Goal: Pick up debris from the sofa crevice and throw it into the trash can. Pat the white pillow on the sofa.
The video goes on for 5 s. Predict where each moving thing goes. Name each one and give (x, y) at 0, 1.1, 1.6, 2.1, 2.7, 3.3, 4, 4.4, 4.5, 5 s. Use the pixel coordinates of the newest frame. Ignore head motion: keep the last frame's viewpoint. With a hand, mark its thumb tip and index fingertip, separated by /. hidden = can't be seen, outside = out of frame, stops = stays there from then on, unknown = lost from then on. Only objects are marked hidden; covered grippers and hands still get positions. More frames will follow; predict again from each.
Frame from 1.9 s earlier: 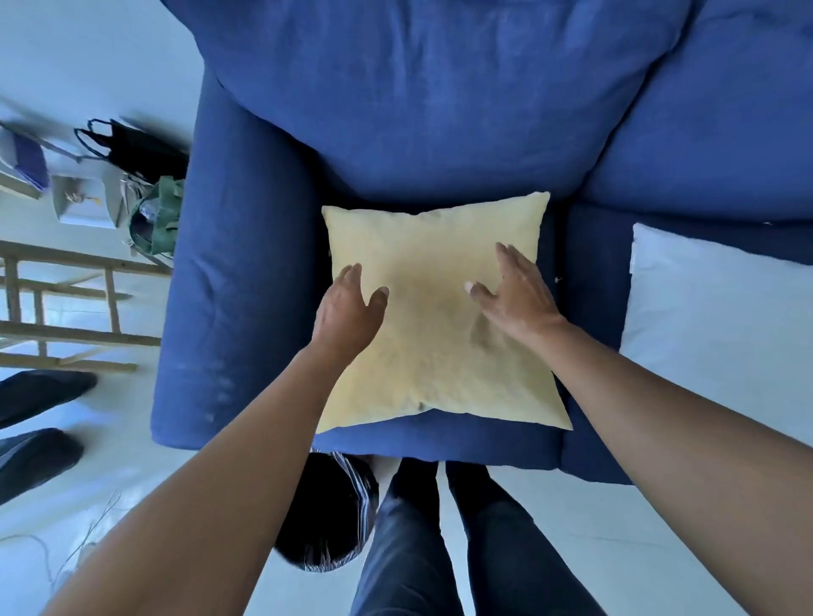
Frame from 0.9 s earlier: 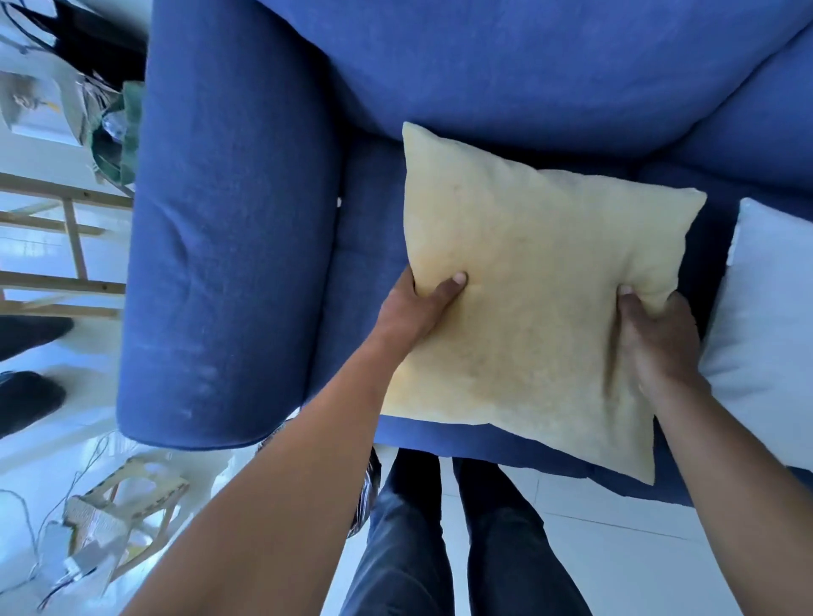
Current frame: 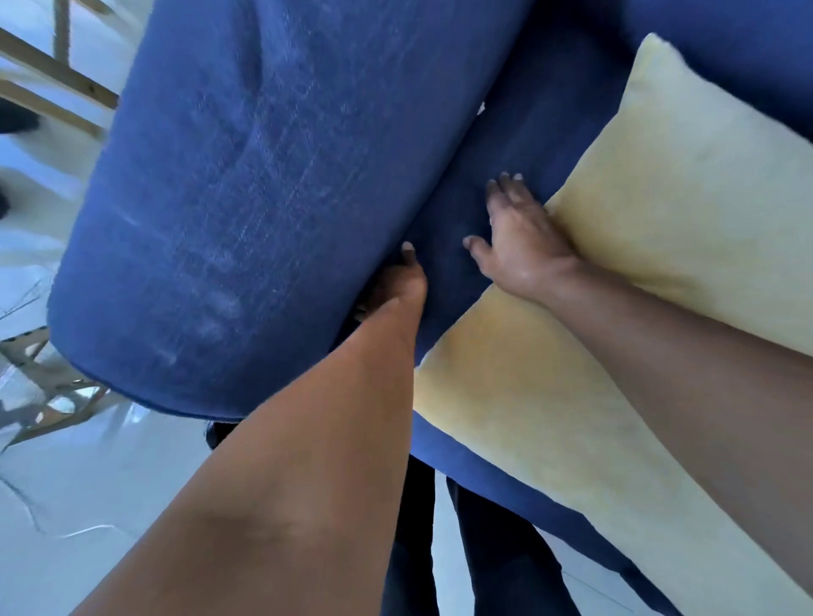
yellow pillow: (661, 330) (661, 330) (661, 330) (661, 330) (661, 330) (661, 330) (661, 330) (661, 330) (661, 330) (653, 377)
crumpled white tissue scrap: (481, 109) hidden (436, 192) (345, 379) (255, 497) hidden hidden hidden hidden hidden
small white paper scrap: hidden hidden hidden (281, 465) (230, 514) hidden hidden hidden hidden hidden
left hand: (407, 240)/(387, 266) (389, 246)/(378, 256) (398, 241)/(396, 240) (285, 467)/(299, 464) (228, 538)/(219, 516) outside/(169, 612) unknown
right hand: (466, 233)/(494, 177) (463, 132)/(475, 106) (428, 201)/(436, 197) (359, 375)/(341, 382) (277, 492)/(277, 466) outside/(272, 588) unknown

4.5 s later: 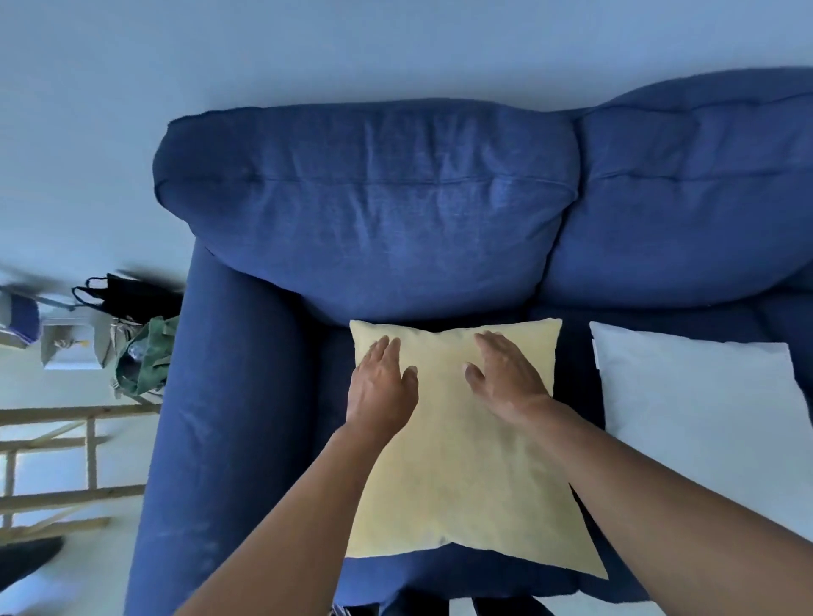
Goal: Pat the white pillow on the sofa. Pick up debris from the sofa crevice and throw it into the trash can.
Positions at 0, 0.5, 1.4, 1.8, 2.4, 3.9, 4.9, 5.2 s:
yellow pillow: (457, 438) (462, 444) (447, 411) stops
crumpled white tissue scrap: hidden hidden hidden hidden (458, 324) outside hidden hidden
left hand: (409, 365)/(393, 338) (422, 342)/(415, 350) unknown
right hand: (469, 360)/(481, 334) (459, 330)/(473, 327) unknown

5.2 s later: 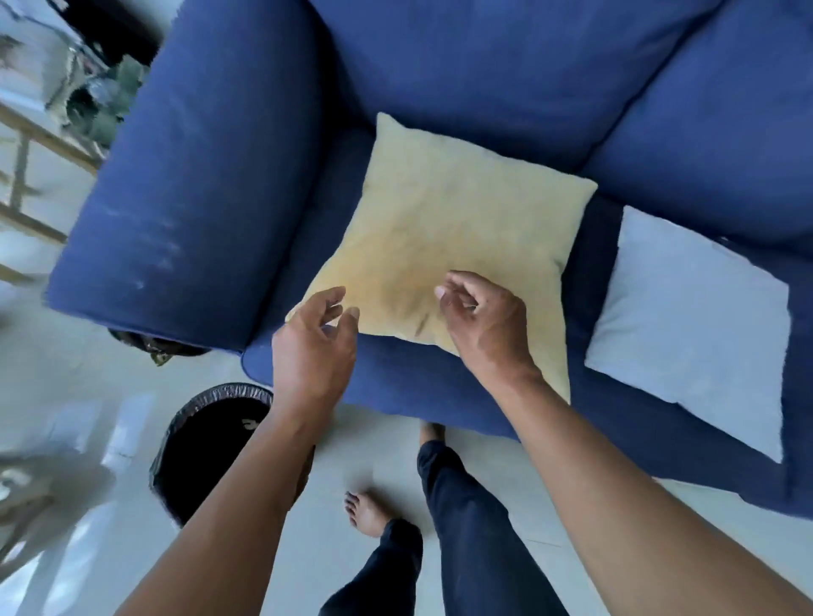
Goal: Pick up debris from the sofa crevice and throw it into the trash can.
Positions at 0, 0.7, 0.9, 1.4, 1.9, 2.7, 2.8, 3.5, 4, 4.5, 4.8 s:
yellow pillow: (451, 241) (461, 252) (458, 239) (403, 220) stops
left hand: (349, 306)/(343, 288) (441, 179)/(384, 196) (431, 152)/(394, 156) (392, 159)/(367, 119) (520, 273)/(520, 241) (544, 272)/(550, 230) (544, 273)/(548, 233) (547, 263)/(541, 248) (545, 265)/(541, 251) (547, 264)/(541, 259) (553, 267)/(564, 276)
right hand: (443, 289)/(443, 277) (539, 205)/(534, 230) (534, 181)/(525, 198) (494, 187)/(492, 202) (536, 321)/(543, 307) (536, 323)/(526, 305) (536, 322)/(525, 307) (536, 331)/(528, 325) (540, 329)/(530, 313) (536, 333)/(529, 336) (560, 342)/(552, 340)

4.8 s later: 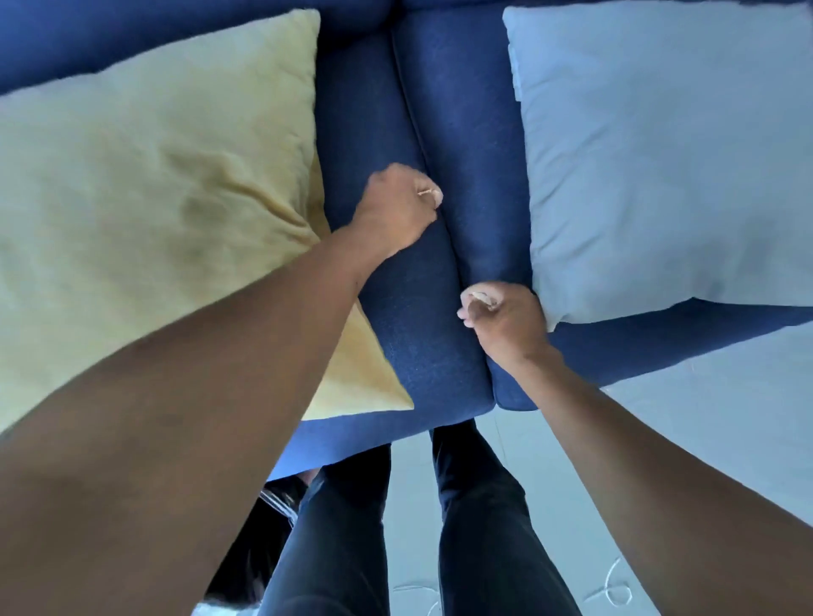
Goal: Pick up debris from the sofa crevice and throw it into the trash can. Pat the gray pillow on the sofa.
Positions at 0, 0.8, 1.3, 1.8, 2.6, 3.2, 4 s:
small white paper scrap: (428, 192) (155, 433) outside outside hidden hidden hidden
twisted white paper scrap: (483, 298) (346, 347) outside outside hidden hidden hidden
left hand: (426, 199)/(444, 207) (174, 430)/(179, 400) outside outside outside outside outside
right hand: (480, 305)/(466, 314) (330, 356)/(305, 349) outside outside outside outside outside

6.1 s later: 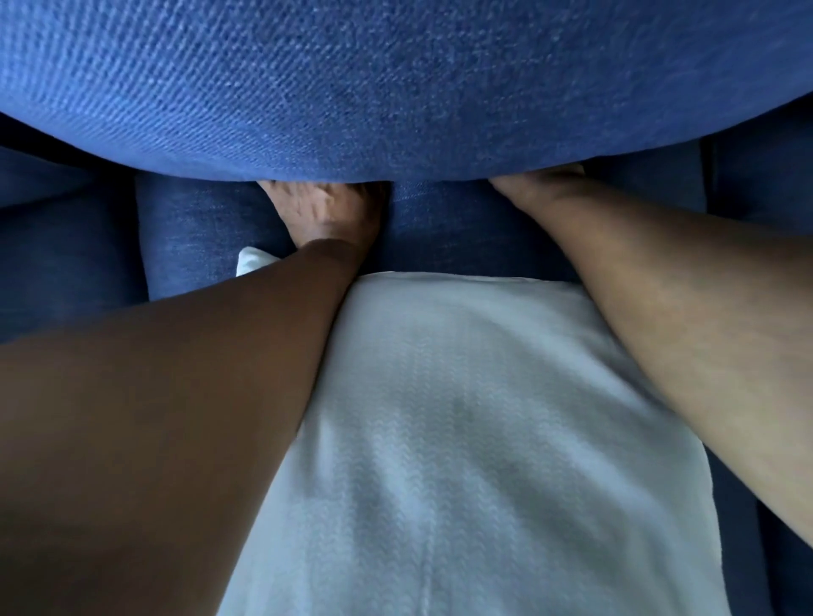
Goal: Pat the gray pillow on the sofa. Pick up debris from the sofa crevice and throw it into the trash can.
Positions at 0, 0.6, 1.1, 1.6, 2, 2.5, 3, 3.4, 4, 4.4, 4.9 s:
crumpled white tissue scrap: hidden (367, 232) hidden hidden hidden hidden outside hidden hidden hidden hidden
long white paper scrap: hidden (505, 267) hidden hidden hidden hidden outside hidden hidden hidden hidden

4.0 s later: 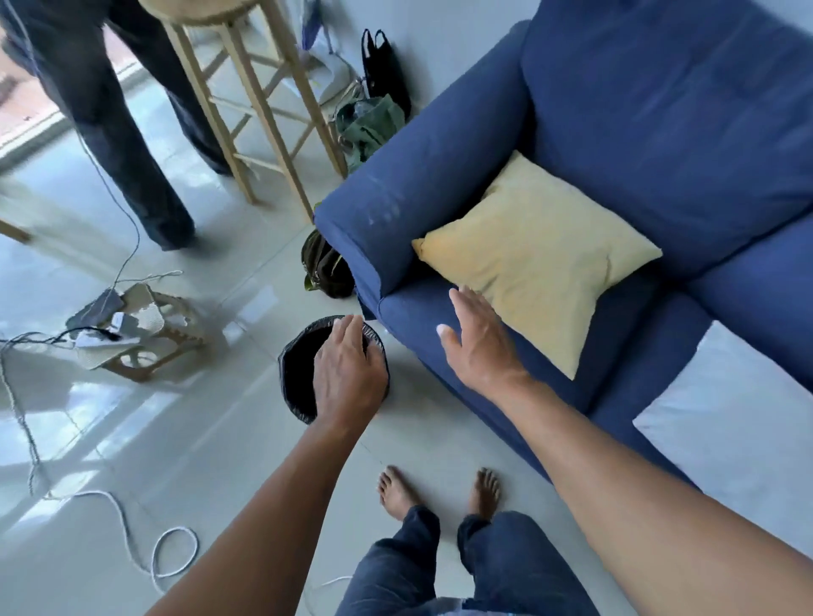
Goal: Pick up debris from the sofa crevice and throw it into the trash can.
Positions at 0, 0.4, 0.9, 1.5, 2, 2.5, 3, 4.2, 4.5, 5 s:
left hand: (375, 343)/(362, 317) (614, 376)/(596, 329) outside outside outside outside outside outside outside outside
right hand: (451, 323)/(463, 287) (701, 392)/(735, 357) outside outside outside (802, 552)/(808, 551) (808, 547)/(790, 542) outside outside outside

